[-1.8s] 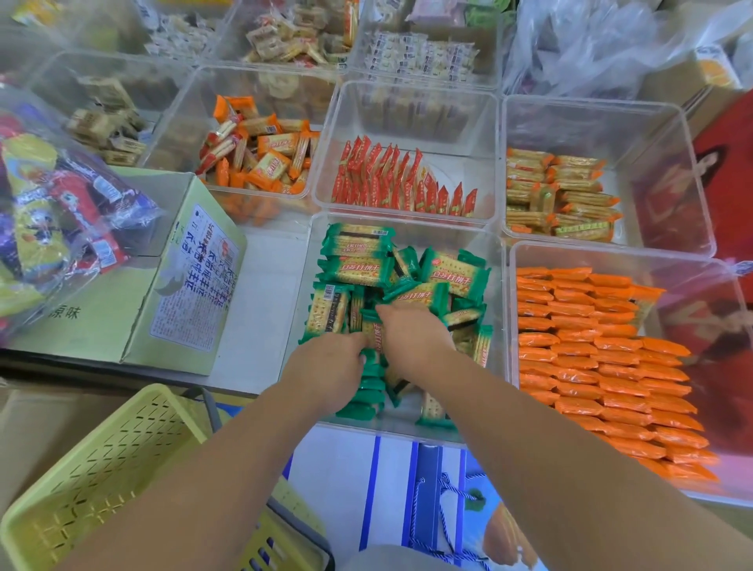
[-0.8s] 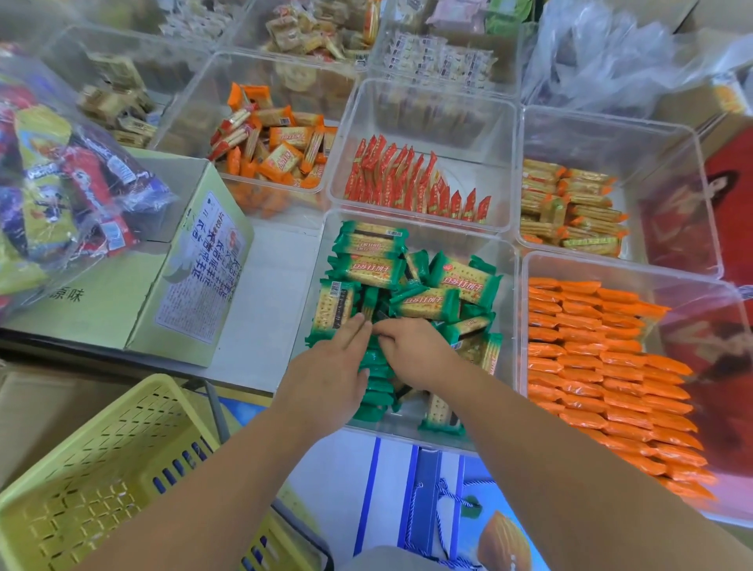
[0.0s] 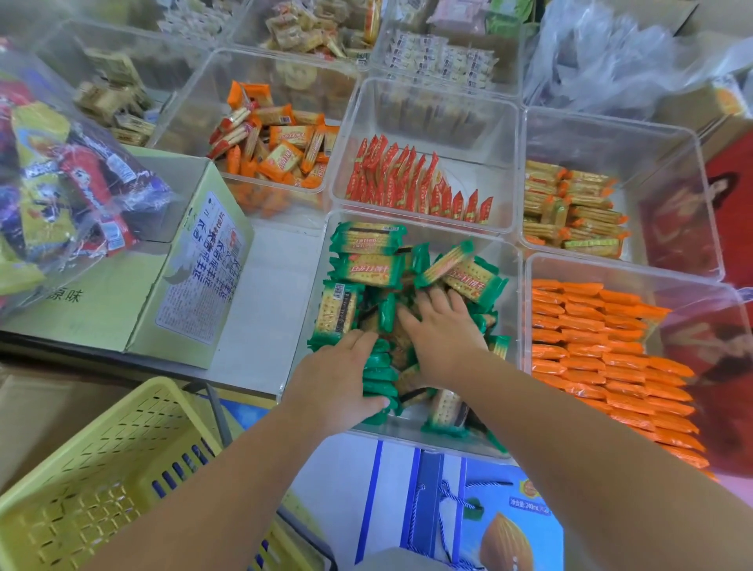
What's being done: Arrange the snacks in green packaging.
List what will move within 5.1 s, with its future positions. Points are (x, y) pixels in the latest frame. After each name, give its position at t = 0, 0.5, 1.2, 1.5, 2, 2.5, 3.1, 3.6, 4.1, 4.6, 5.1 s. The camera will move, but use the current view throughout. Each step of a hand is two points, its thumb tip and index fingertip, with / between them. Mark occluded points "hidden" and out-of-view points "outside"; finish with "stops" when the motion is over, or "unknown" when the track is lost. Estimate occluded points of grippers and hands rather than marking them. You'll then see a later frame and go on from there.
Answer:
green cracker packet with barcode: (338, 311) (338, 311) (338, 311) (338, 311) (338, 311) (338, 311) (338, 311) (338, 311) (342, 298) (367, 298) (380, 302)
green cracker packet: (445, 264) (459, 268) stops
left hand: (389, 392)/(375, 327) (391, 388)/(376, 329) (387, 381)/(375, 329) (387, 382)/(376, 330) (387, 382)/(375, 327) (386, 382)/(373, 326) (387, 384)/(382, 329) (363, 364)/(353, 342) (356, 344)/(364, 318) (352, 339)/(378, 304) (366, 298)/(375, 297)
right hand: (402, 377)/(399, 298) (385, 328)/(381, 308) (398, 345)/(383, 322) (400, 328)/(398, 323) (399, 328)/(383, 313) (392, 310)/(365, 286) (375, 320)/(382, 308) (367, 345)/(368, 302) (385, 350)/(380, 308) stops

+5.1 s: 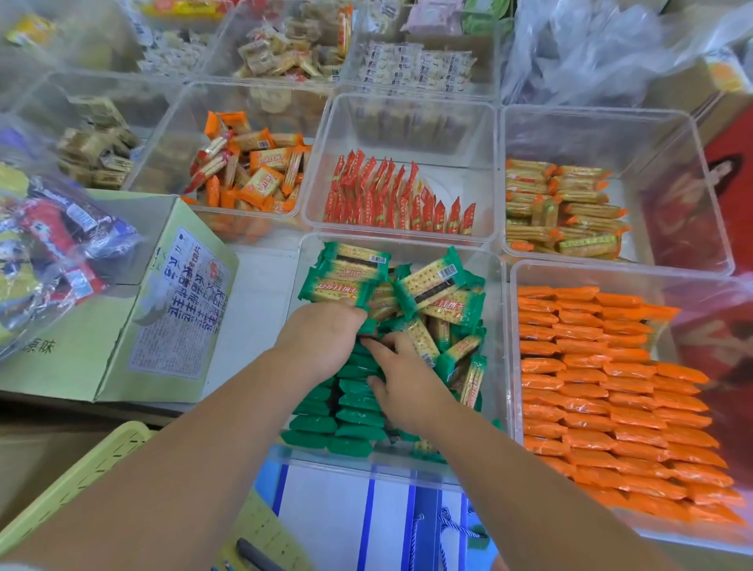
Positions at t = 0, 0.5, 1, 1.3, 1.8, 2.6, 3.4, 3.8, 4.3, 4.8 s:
left hand: (344, 322)/(355, 320) (355, 327)/(370, 309) (353, 329)/(362, 315) (341, 335)/(354, 330) (376, 356)/(361, 318) (378, 367)/(363, 321) (378, 371)/(363, 327) (378, 373)/(362, 332) stops
right hand: (370, 373)/(364, 331) (377, 380)/(378, 340) (380, 376)/(374, 340) (372, 378)/(374, 345) (387, 264)/(405, 272) (368, 293)/(395, 301) (358, 297)/(391, 304) (351, 309)/(383, 315) (356, 316)/(382, 313) (350, 315)/(381, 324)

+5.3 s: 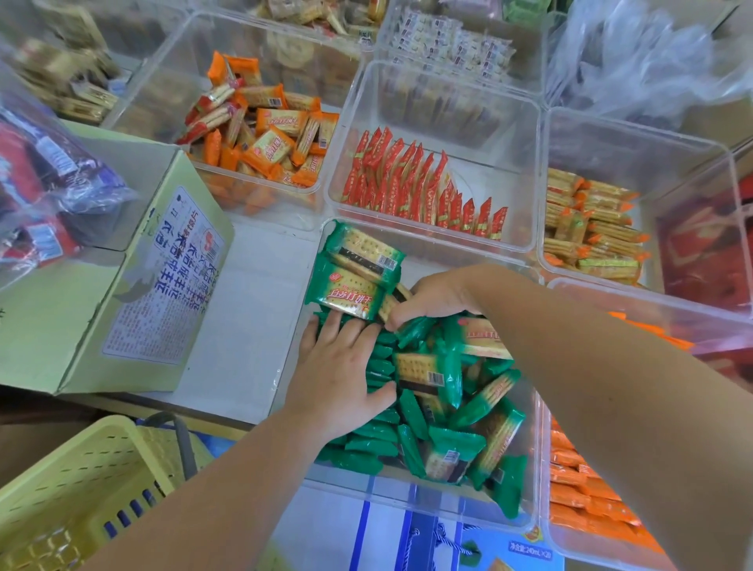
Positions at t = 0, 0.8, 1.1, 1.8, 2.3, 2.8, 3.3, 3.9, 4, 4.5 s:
green cracker packet with dark stripe: (366, 253) (366, 253) (366, 253) (366, 253) (366, 253) (366, 253) (371, 257) (404, 276) stops
green cracker packet: (397, 304) (419, 305) (408, 313) (402, 314) (396, 306) (389, 303) (394, 310) hidden hidden hidden
right hand: (383, 331)/(405, 335) (433, 341)/(437, 290) (419, 335)/(425, 301) (405, 345)/(399, 294) (400, 337)/(404, 293) (385, 319)/(393, 308) (393, 251)/(403, 252) (408, 286)/(407, 252) (399, 285)/(399, 258) (387, 272)/(417, 263)

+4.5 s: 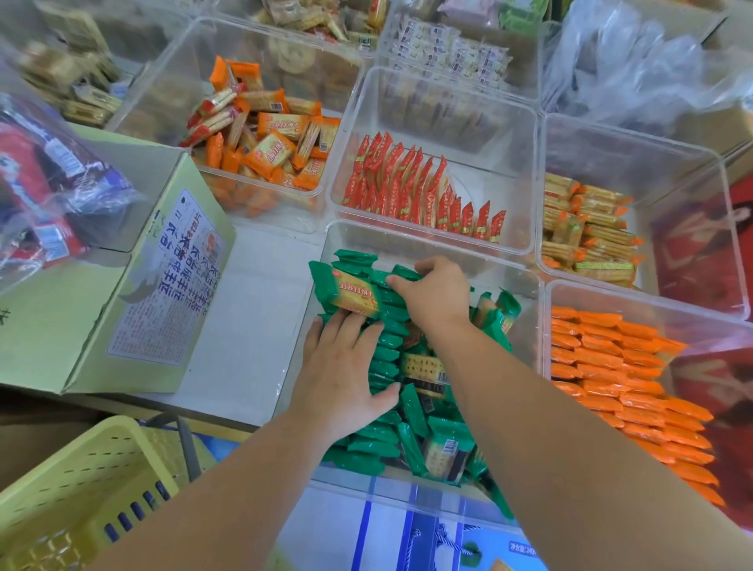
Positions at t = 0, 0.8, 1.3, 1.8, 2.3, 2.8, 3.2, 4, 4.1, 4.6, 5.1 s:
green cracker packet with red lettering: (349, 291) (349, 291) (342, 285) (341, 315) (341, 344) stops
green cracker packet with dark stripe: (404, 274) (386, 278) hidden hidden hidden hidden hidden hidden hidden hidden hidden
handful of green cracker packets: hidden hidden hidden hidden hidden hidden hidden (432, 366) (432, 366) (435, 367) (447, 389)
left hand: (398, 383)/(375, 325) (398, 384)/(375, 325) (398, 379)/(376, 323) (362, 364)/(362, 335) (370, 423)/(351, 350) (378, 457)/(326, 365) (377, 463)/(324, 362) (369, 457)/(326, 364) stops
right hand: (389, 273)/(418, 265) (387, 264)/(377, 277) (364, 272)/(391, 250) (415, 378)/(427, 313) (418, 467)/(429, 362) (441, 458)/(431, 389) (388, 477)/(410, 382) (382, 460)/(411, 394) (384, 457)/(412, 395) (396, 437)/(414, 392) (456, 423)/(474, 361)

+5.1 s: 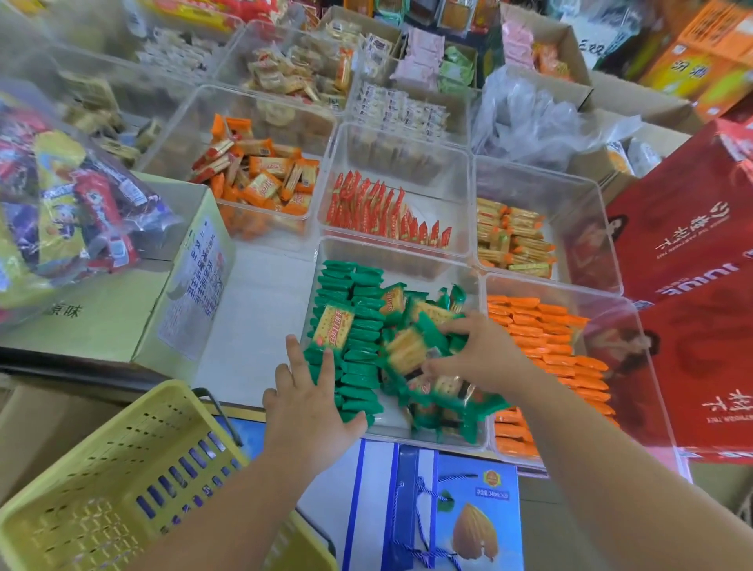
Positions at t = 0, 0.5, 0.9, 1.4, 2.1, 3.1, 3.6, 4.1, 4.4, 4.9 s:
handful of green cracker packets: (414, 350) (349, 280) stops
green cracker packet: (433, 314) (368, 240) (386, 221) (386, 221) (382, 214) (364, 325) (335, 383) stops
green cracker packet: hidden hidden hidden (432, 378) (432, 378) (432, 378) (432, 378) (419, 386) (394, 422) (395, 424)
left hand: (364, 406)/(324, 344) (364, 407)/(324, 344) (363, 408)/(322, 347) (361, 332)/(314, 277) (369, 338)/(317, 280) (337, 303)/(302, 265) (365, 331)/(319, 277) stops
right hand: (422, 369)/(432, 331) (345, 273)/(367, 251) (339, 300)/(368, 281) (396, 228)/(408, 251) (384, 226)/(398, 214) (350, 334)/(365, 342) (403, 362)/(416, 328) (418, 395)/(417, 373) (388, 410)/(391, 421) (384, 387)/(390, 388)

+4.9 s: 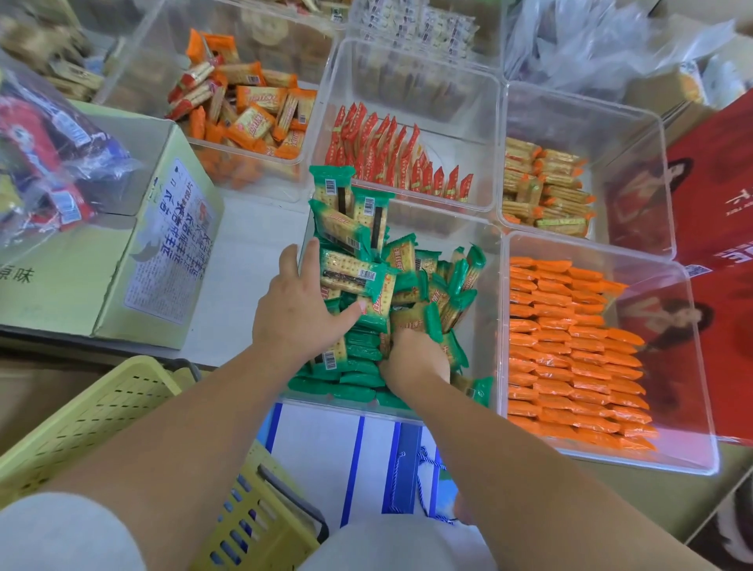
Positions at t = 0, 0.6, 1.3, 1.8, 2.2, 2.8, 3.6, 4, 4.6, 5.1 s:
green cracker packet: (429, 365) (419, 376) (401, 387) stops
green cracker packet: hidden (423, 350) (402, 354) (409, 354) (393, 367) stops
right hand: (387, 357)/(394, 359) (428, 387)/(422, 363) (401, 354)/(418, 335) (417, 360)/(409, 342) (391, 359)/(390, 367) (437, 353)/(428, 314) (392, 339)/(391, 344) (404, 341)/(396, 333) (435, 351)/(422, 345) (425, 347)/(402, 332)

